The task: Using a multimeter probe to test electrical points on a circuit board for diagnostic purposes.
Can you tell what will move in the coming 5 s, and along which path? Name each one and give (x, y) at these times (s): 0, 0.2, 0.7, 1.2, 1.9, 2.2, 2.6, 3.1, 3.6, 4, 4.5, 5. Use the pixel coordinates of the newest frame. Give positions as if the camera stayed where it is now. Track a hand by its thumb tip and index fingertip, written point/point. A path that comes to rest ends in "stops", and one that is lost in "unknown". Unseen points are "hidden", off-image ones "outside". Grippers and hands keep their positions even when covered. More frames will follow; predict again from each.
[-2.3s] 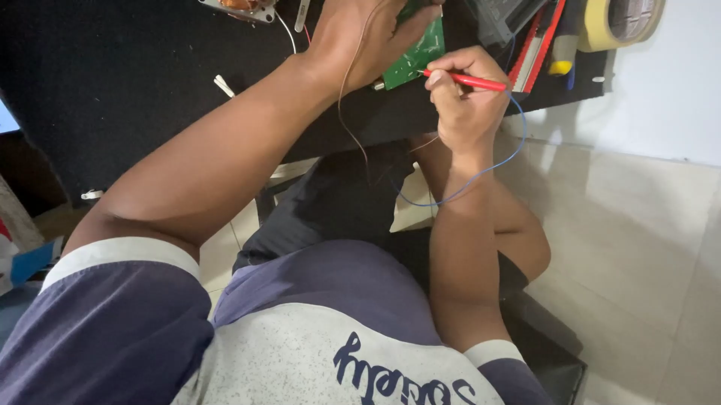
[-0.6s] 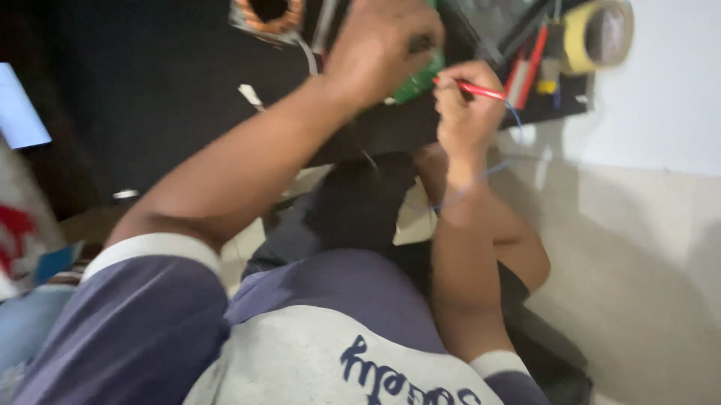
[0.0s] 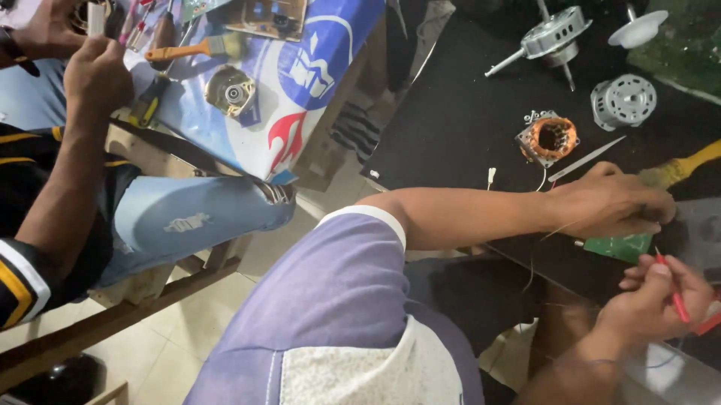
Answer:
red multimeter probe: (676, 295) (672, 297) (678, 301) (673, 300) (675, 298) (673, 298) (674, 306) (672, 299) (661, 280) (680, 309) stops
black multimeter probe: (647, 213) (645, 216) (648, 214) (647, 215) (650, 207) (653, 186) (655, 199) (652, 197) (618, 175) (640, 203) (641, 205) (644, 210)
small green circuit board: (622, 242) (620, 246) (622, 246) (622, 246) (624, 244) (627, 233) (627, 241) (628, 236) (618, 217) (636, 241) stops
left hand: (654, 227)/(656, 223) (653, 231)/(656, 226) (661, 228)/(665, 222) (647, 226)/(663, 220) (655, 223)/(666, 215) (661, 206)/(669, 200) (660, 213)/(669, 207) (661, 214)/(668, 207) (623, 199)/(651, 193) (654, 224)/(673, 216) (653, 222)/(669, 215) (656, 230)/(670, 222)
right hand: (663, 271)/(670, 261) (662, 273)/(667, 260) (670, 271)/(674, 261) (666, 272)/(683, 257) (666, 272)/(678, 255) (662, 266)/(670, 251) (664, 274)/(672, 258) (665, 272)/(671, 259) (647, 247)/(657, 236) (671, 279)/(677, 263) stops

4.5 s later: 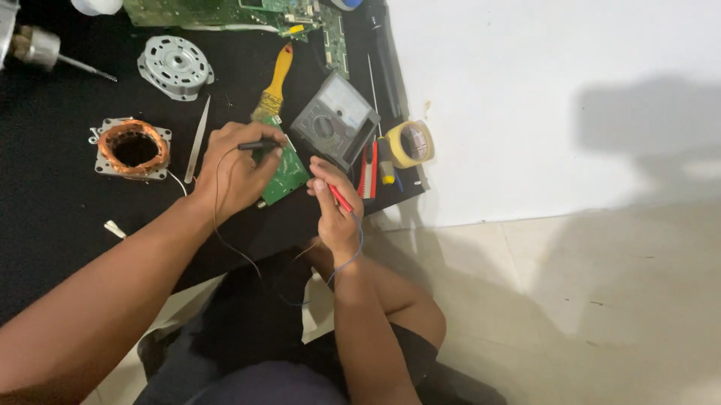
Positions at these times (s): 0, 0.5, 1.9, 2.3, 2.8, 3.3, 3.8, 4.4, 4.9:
black multimeter probe: (259, 145) (265, 146) (272, 161) (274, 165) (271, 158) (274, 159) (267, 162) (240, 139) (246, 142)
left hand: (278, 151)/(280, 139) (286, 154)/(286, 142) (304, 180)/(297, 159) (302, 183)/(294, 162) (299, 179)/(293, 159) (299, 184)/(293, 159) (297, 187)/(292, 160) (267, 140)/(272, 130) (270, 141)/(278, 134)
right hand: (318, 181)/(313, 168) (320, 180)/(314, 166) (310, 189)/(305, 182) (308, 190)/(306, 185) (305, 187)/(303, 182) (305, 187)/(304, 185) (303, 189)/(302, 186) (313, 190)/(306, 177) (311, 190)/(311, 186)

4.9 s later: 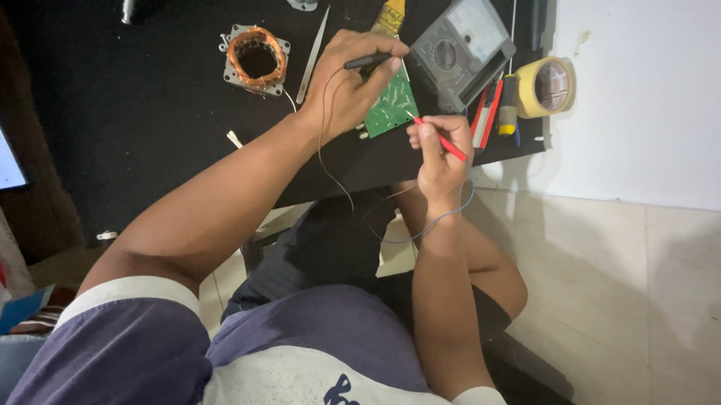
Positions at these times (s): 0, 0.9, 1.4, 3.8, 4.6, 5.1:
red multimeter probe: (445, 142) (431, 143) (430, 142) (432, 142) (429, 145) (427, 146)
black multimeter probe: (367, 61) (372, 64) (378, 70) (371, 74) stops
left hand: (394, 62)/(404, 54) (402, 80)/(401, 57) (393, 99)/(402, 61) (393, 91)/(380, 75) (393, 96)/(389, 71) (394, 95)/(397, 70)
right hand: (427, 126)/(426, 122) (414, 130)/(415, 126) (413, 128)/(414, 125) (414, 128)/(417, 121) (413, 129)/(413, 126) (410, 129)/(411, 128)

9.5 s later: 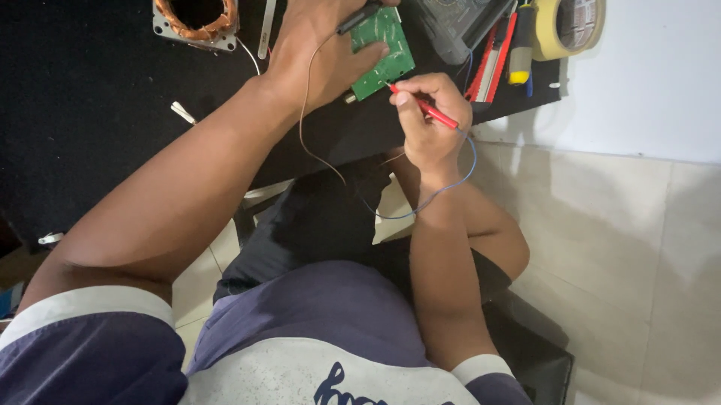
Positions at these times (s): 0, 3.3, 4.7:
red multimeter probe: (428, 108) hidden (437, 85)
black multimeter probe: (359, 17) hidden (348, 29)

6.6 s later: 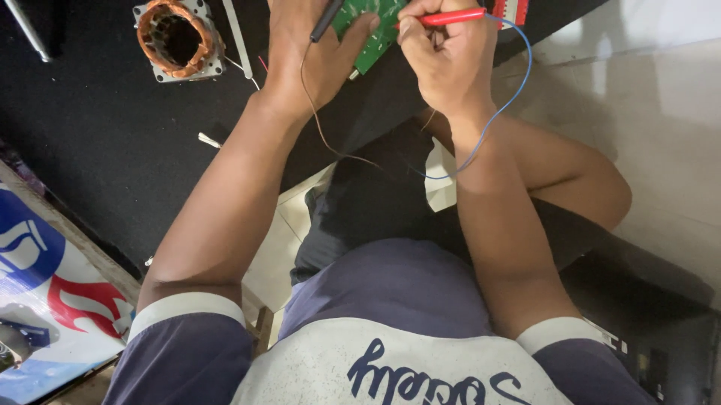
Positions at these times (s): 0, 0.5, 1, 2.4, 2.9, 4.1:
red multimeter probe: (447, 17) (447, 17) (450, 25) (439, 30) (434, 29) (431, 33)
black multimeter probe: hidden hidden (313, 5) hidden outside outside
small green circuit board: hidden hidden (360, 24) hidden (341, 8) (345, 11)
right hand: (413, 25)/(404, 29) (412, 22)/(405, 25) (414, 16)/(420, 11) (405, 22)/(408, 12) (398, 24)/(402, 12) (398, 30)/(403, 15)

